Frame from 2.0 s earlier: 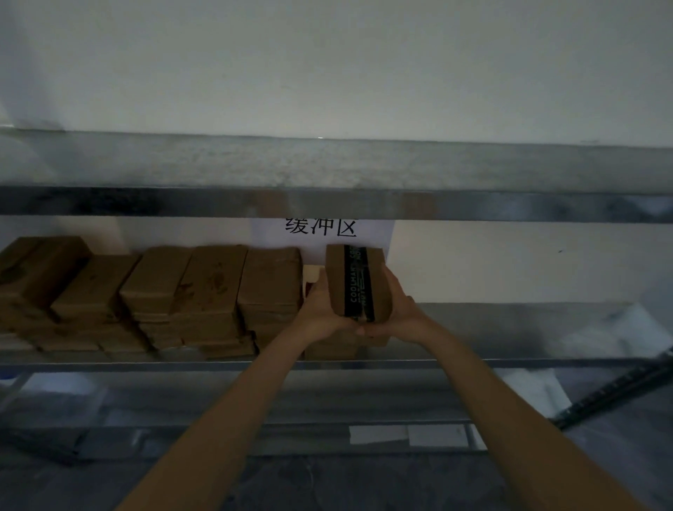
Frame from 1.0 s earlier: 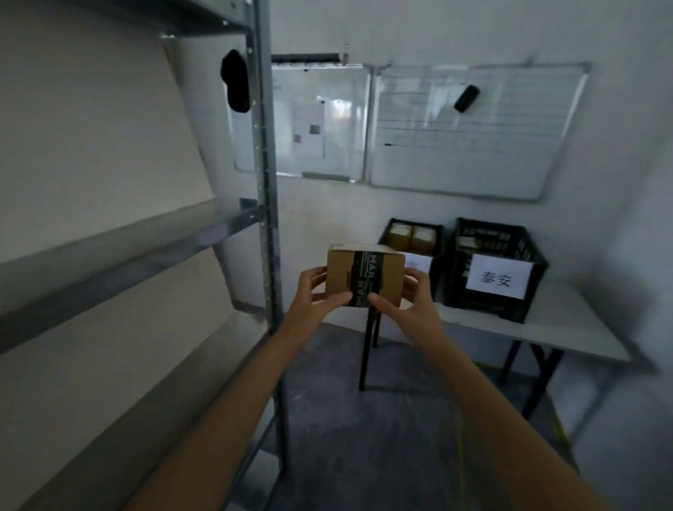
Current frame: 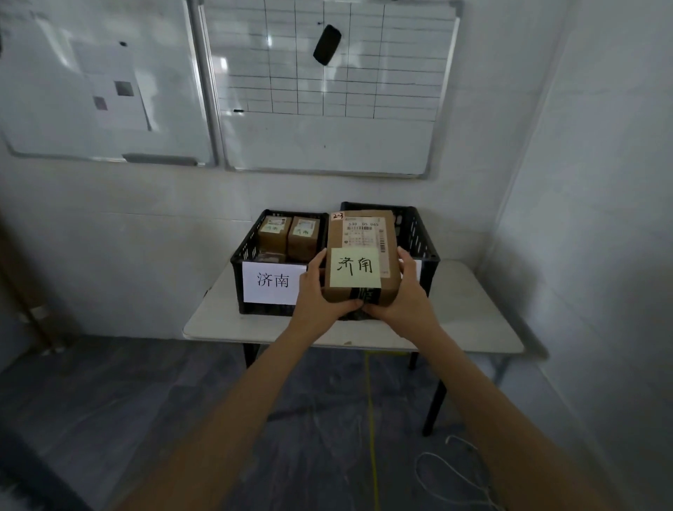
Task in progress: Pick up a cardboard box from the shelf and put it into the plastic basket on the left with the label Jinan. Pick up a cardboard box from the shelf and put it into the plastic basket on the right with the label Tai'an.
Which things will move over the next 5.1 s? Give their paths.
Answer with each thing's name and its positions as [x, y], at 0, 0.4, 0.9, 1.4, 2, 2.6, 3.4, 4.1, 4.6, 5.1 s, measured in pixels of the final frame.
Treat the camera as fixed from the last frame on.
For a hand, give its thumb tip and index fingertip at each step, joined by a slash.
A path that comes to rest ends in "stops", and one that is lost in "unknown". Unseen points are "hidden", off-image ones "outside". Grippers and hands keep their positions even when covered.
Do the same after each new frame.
cardboard box with black tape and green Jinan note: [362, 257] [315, 196] [294, 183] [291, 200] [289, 231] [286, 247] [288, 251] [287, 245] hidden hidden
left hand: [365, 302]/[327, 252] [321, 240]/[301, 203] [288, 203]/[281, 195] [276, 194]/[276, 194] [284, 202]/[286, 202] [276, 210]/[280, 213] [276, 213]/[279, 215] [242, 188]/[240, 184] [132, 195]/[96, 185] outside
right hand: [356, 303]/[395, 247] [313, 241]/[340, 196] [294, 219]/[317, 185] [292, 229]/[307, 207] [294, 259]/[308, 243] [295, 279]/[303, 254] [295, 253]/[310, 273] [278, 198]/[280, 196] [170, 197]/[165, 185] outside

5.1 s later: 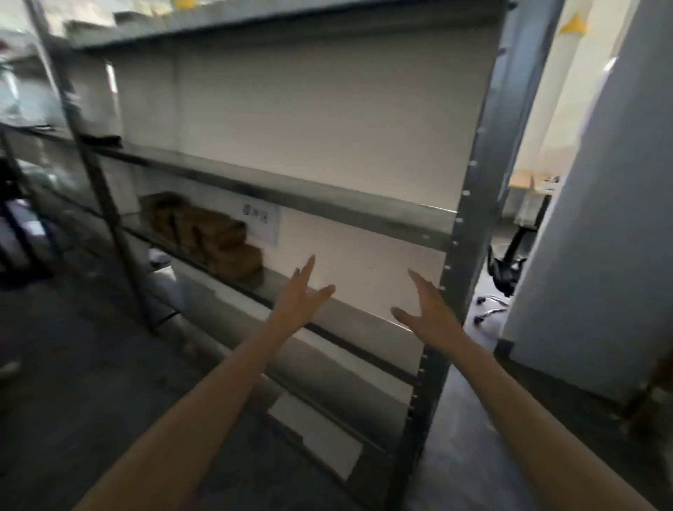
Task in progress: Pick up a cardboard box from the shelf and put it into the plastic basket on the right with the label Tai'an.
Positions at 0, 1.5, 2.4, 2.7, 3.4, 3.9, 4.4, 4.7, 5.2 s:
cardboard box with yellow Tai'an note: [239, 260] [239, 260] [243, 259] [242, 256] [264, 242] [282, 257] [223, 476] hidden hidden
left hand: [335, 284]/[314, 254] [214, 254]/[211, 241] [235, 260]/[233, 248] [234, 264]/[233, 247] [248, 242]/[263, 223] [248, 273]/[284, 246] [177, 478]/[318, 377] unknown
right hand: [390, 308]/[411, 268] [221, 252]/[249, 231] [223, 268]/[257, 250] [220, 262]/[255, 247] [243, 241]/[281, 236] [255, 256]/[301, 266] [180, 482]/outside unknown

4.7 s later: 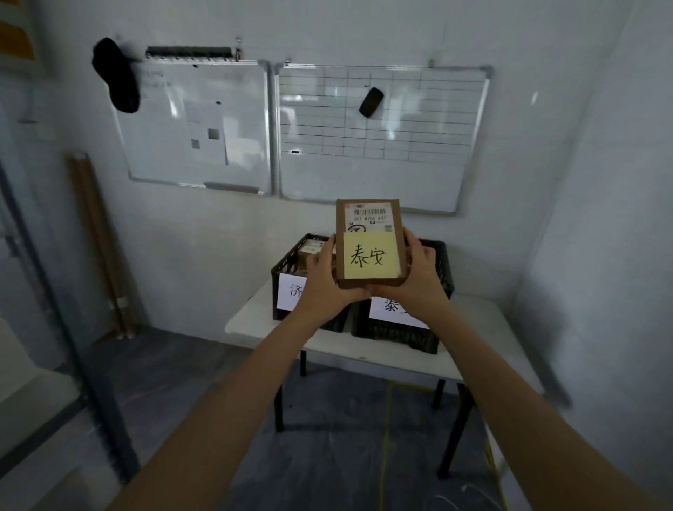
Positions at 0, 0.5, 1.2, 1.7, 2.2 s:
cardboard box with yellow Tai'an note: [370, 242] [418, 246] [396, 221] [395, 220] [410, 227]
left hand: [382, 293]/[341, 235] [417, 279]/[408, 241] [395, 239]/[388, 214] [390, 234]/[382, 216] [389, 232]/[385, 227]
right hand: [362, 290]/[400, 229] [405, 280]/[437, 233] [385, 240]/[408, 210] [390, 238]/[405, 207] [405, 239]/[421, 217]

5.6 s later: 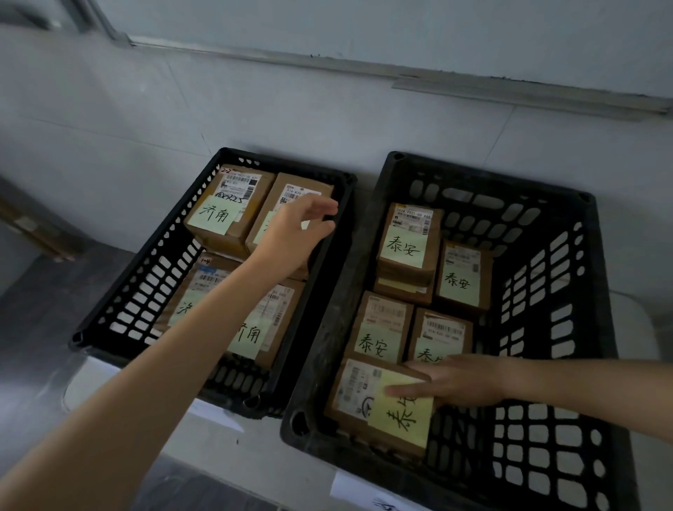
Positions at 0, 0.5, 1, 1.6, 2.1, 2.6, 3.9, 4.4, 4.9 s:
cardboard box with green Tai'an note: [409, 239] [409, 239] [409, 239] [411, 238] [443, 275] [491, 447] [479, 445] [478, 449] [466, 446]
left hand: [330, 221]/[337, 203] [345, 217]/[351, 200] [365, 219]/[374, 200] [394, 235]/[403, 215] [377, 239]/[389, 223] [384, 247]/[397, 229] [389, 243]/[402, 226] stops
right hand: [430, 396]/[385, 390] [425, 400]/[378, 390] [424, 395]/[377, 381] [411, 231]/[435, 239] [454, 273]/[452, 259] [488, 420]/[467, 402] [468, 470]/[448, 380] [469, 474]/[446, 386] [478, 465]/[475, 372]

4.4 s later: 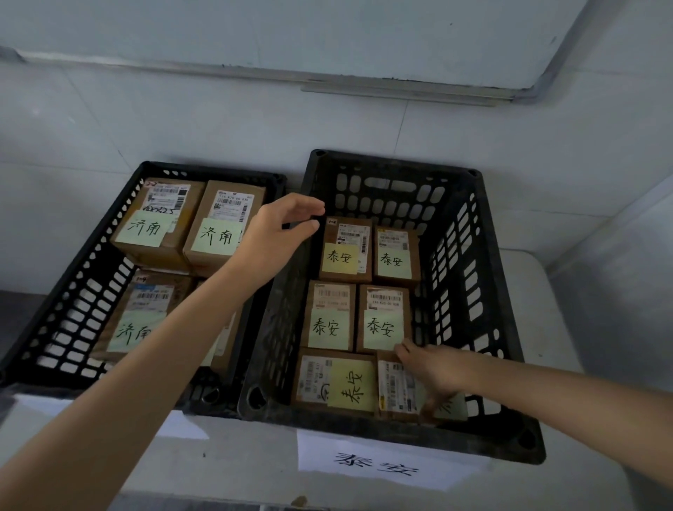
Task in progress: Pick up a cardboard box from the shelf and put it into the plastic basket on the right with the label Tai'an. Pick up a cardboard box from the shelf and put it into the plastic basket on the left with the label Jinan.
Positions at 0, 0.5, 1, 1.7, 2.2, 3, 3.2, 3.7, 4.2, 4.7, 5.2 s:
cardboard box with green Tai'an note: [421, 388] [412, 389] [413, 386] [429, 404] hidden hidden hidden hidden hidden hidden hidden
left hand: [315, 220]/[325, 204] [319, 221]/[327, 203] [317, 213]/[327, 198] [229, 189]/[199, 147] unknown
right hand: [420, 416]/[393, 349] [428, 409]/[415, 333] [413, 401]/[421, 358] [336, 164]/[349, 157] unknown

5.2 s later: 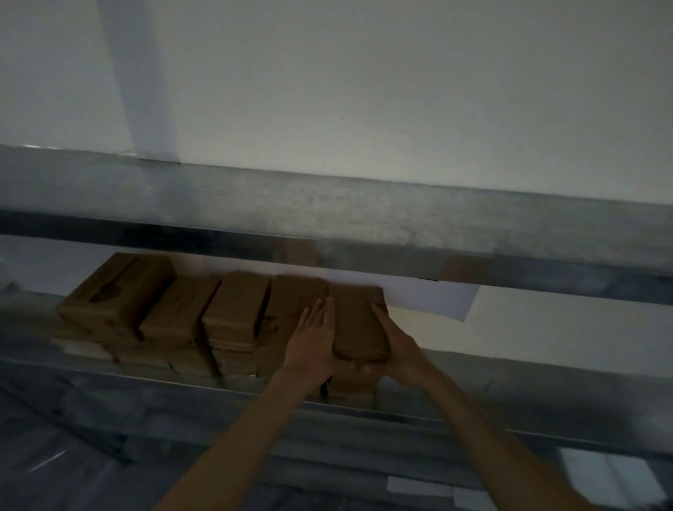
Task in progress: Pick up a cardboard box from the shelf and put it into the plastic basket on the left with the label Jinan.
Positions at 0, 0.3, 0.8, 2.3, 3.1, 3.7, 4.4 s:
cardboard box with yellow Jinan note: [359, 323] [363, 318] [504, 342] hidden hidden hidden outside
left hand: [367, 357]/[328, 290] [372, 357]/[336, 284] [521, 385]/[475, 290] unknown
right hand: [356, 369]/[376, 303] [355, 367]/[381, 295] [511, 376]/[570, 314] unknown

